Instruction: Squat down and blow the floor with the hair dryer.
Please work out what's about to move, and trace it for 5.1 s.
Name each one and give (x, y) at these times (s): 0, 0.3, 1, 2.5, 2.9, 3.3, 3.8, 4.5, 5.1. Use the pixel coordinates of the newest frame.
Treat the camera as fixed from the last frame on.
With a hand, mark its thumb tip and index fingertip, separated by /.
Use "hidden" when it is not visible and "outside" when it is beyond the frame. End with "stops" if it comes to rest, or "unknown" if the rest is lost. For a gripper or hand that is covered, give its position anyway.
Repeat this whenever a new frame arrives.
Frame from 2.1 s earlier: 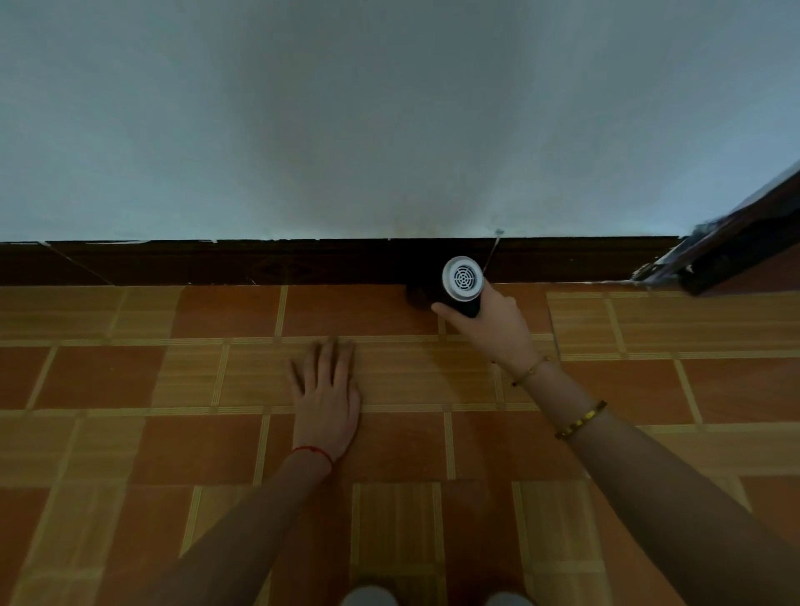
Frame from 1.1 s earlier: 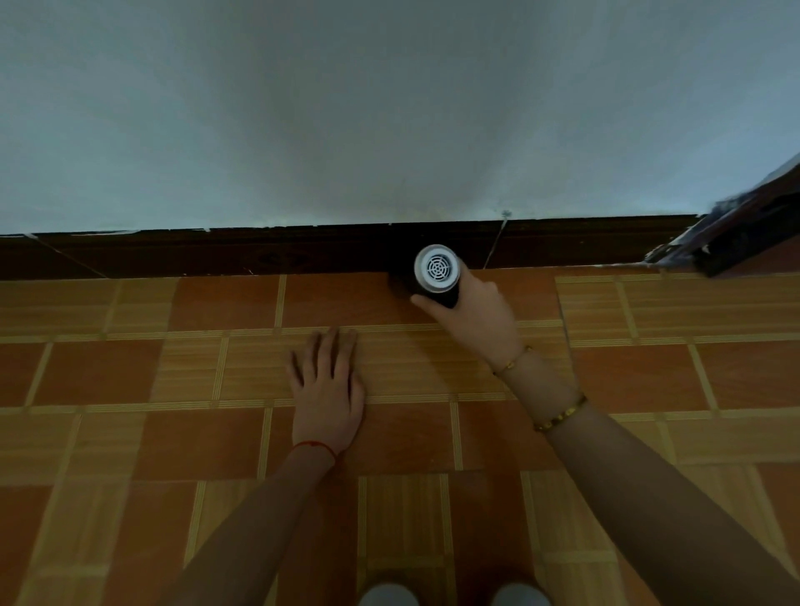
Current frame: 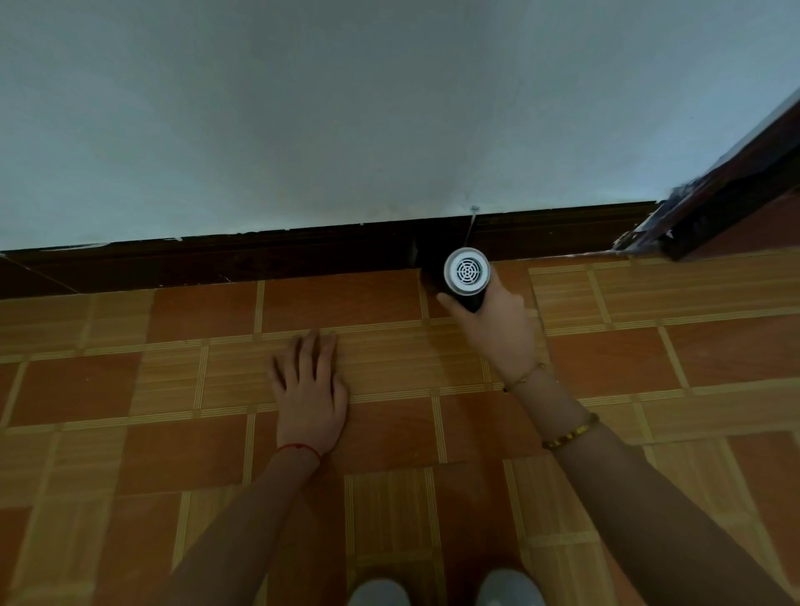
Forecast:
black handheld hair dryer: (461, 276) (498, 277) (424, 283) (507, 269) (558, 291) (604, 335) (619, 362) (574, 272) (650, 262)
left hand: (336, 374)/(329, 340) (336, 374)/(329, 338) (337, 373)/(328, 336) (346, 371)/(338, 341) (440, 378)/(441, 343) stops
right hand: (442, 295)/(476, 261) (470, 291)/(509, 265) (400, 299)/(432, 261) (481, 287)/(515, 263) (534, 310)/(555, 293) (583, 358)/(604, 331) (597, 384)/(621, 365) (549, 285)/(584, 265) (619, 273)/(666, 258)

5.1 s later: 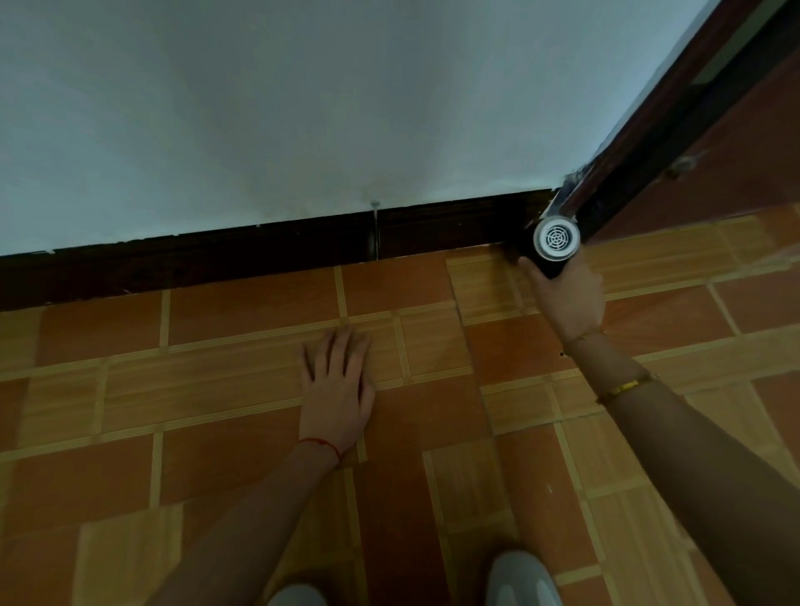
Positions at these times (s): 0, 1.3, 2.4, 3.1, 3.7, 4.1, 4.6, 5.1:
black handheld hair dryer: (550, 246) (553, 245) (507, 321) (618, 477) (580, 437) (595, 425) (574, 402) (541, 352)
left hand: (365, 376)/(363, 341) (366, 376)/(362, 341) (380, 394)/(381, 362) (445, 446)/(453, 413) (427, 433)/(433, 399) (396, 403)/(397, 371) stops
right hand: (522, 258)/(566, 241) (527, 259)/(566, 237) (487, 344)/(510, 305) (597, 500)/(623, 464) (557, 454)/(576, 424) (572, 445)/(591, 462) (554, 424)/(583, 446) (517, 368)/(542, 359)

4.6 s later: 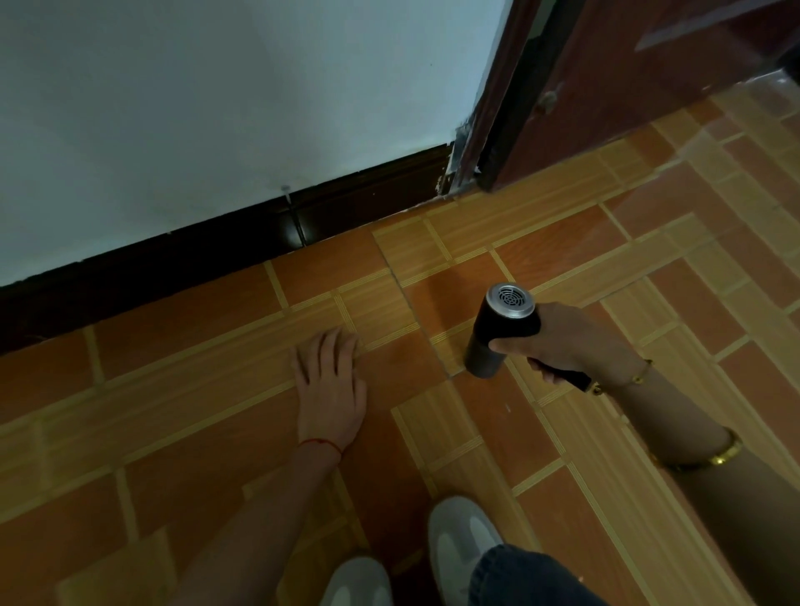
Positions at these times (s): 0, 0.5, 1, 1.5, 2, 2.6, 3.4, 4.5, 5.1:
black handheld hair dryer: (504, 321) (469, 287) (456, 258) (450, 223) (451, 203) (401, 217) (345, 245) (273, 266) (366, 240)
left hand: (354, 371)/(350, 342) (354, 371)/(350, 341) (354, 370)/(350, 340) (354, 369)/(350, 339) (354, 369)/(352, 340) (342, 370)/(336, 340) (248, 382)/(227, 355) stops
right hand: (492, 344)/(520, 356) (451, 306)/(472, 294) (436, 275)/(465, 241) (431, 236)/(461, 213) (429, 218)/(461, 194) (383, 232)/(410, 203) (326, 263)/(352, 227) (257, 285)/(276, 240) (347, 258)/(372, 223)

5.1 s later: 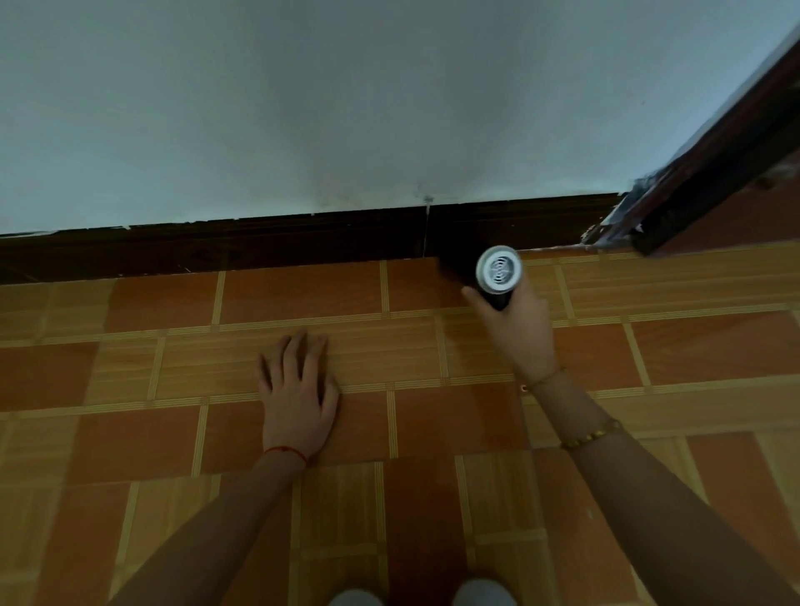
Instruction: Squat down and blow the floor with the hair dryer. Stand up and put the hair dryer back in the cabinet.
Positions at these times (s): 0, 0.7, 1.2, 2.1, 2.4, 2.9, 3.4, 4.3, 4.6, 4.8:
black handheld hair dryer: (490, 276) (536, 269) (488, 278) (479, 274) (493, 307) (466, 364) (450, 370) hidden hidden hidden
left hand: (330, 375)/(320, 342) (330, 376)/(320, 341) (330, 375)/(320, 340) (329, 376)/(321, 343) (333, 376)/(328, 346) (368, 406)/(372, 390) (372, 409)/(377, 399) unknown
right hand: (464, 289)/(501, 259) (515, 280)/(554, 263) (462, 289)/(503, 259) (453, 290)/(475, 284) (478, 310)/(473, 322) (455, 370)/(450, 399) (451, 367)/(434, 398) unknown

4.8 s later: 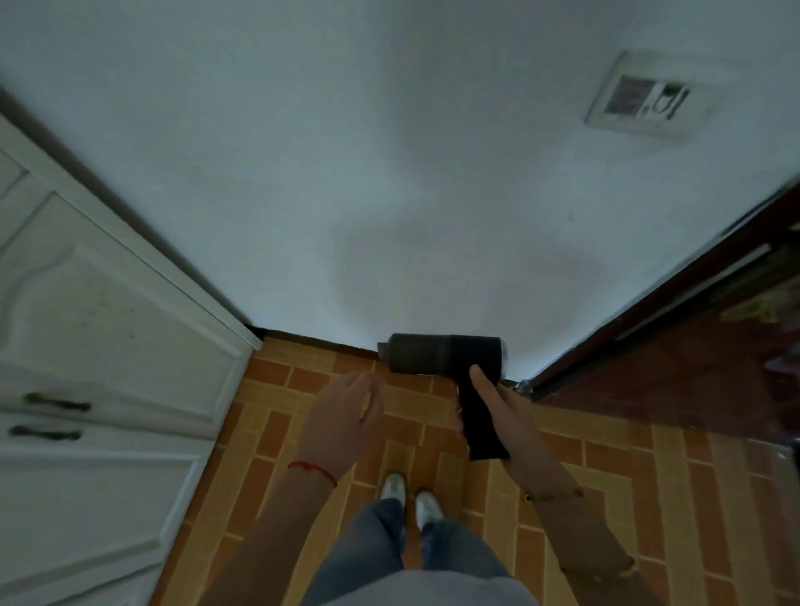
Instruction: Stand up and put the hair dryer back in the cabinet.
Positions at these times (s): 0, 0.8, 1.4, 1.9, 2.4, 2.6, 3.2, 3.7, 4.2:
black handheld hair dryer: (464, 362) (252, 555) outside outside outside outside outside outside outside
left hand: (379, 387)/(382, 389) outside outside outside unknown
right hand: (468, 372)/(452, 394) (259, 570)/(277, 584) outside outside outside outside outside outside outside

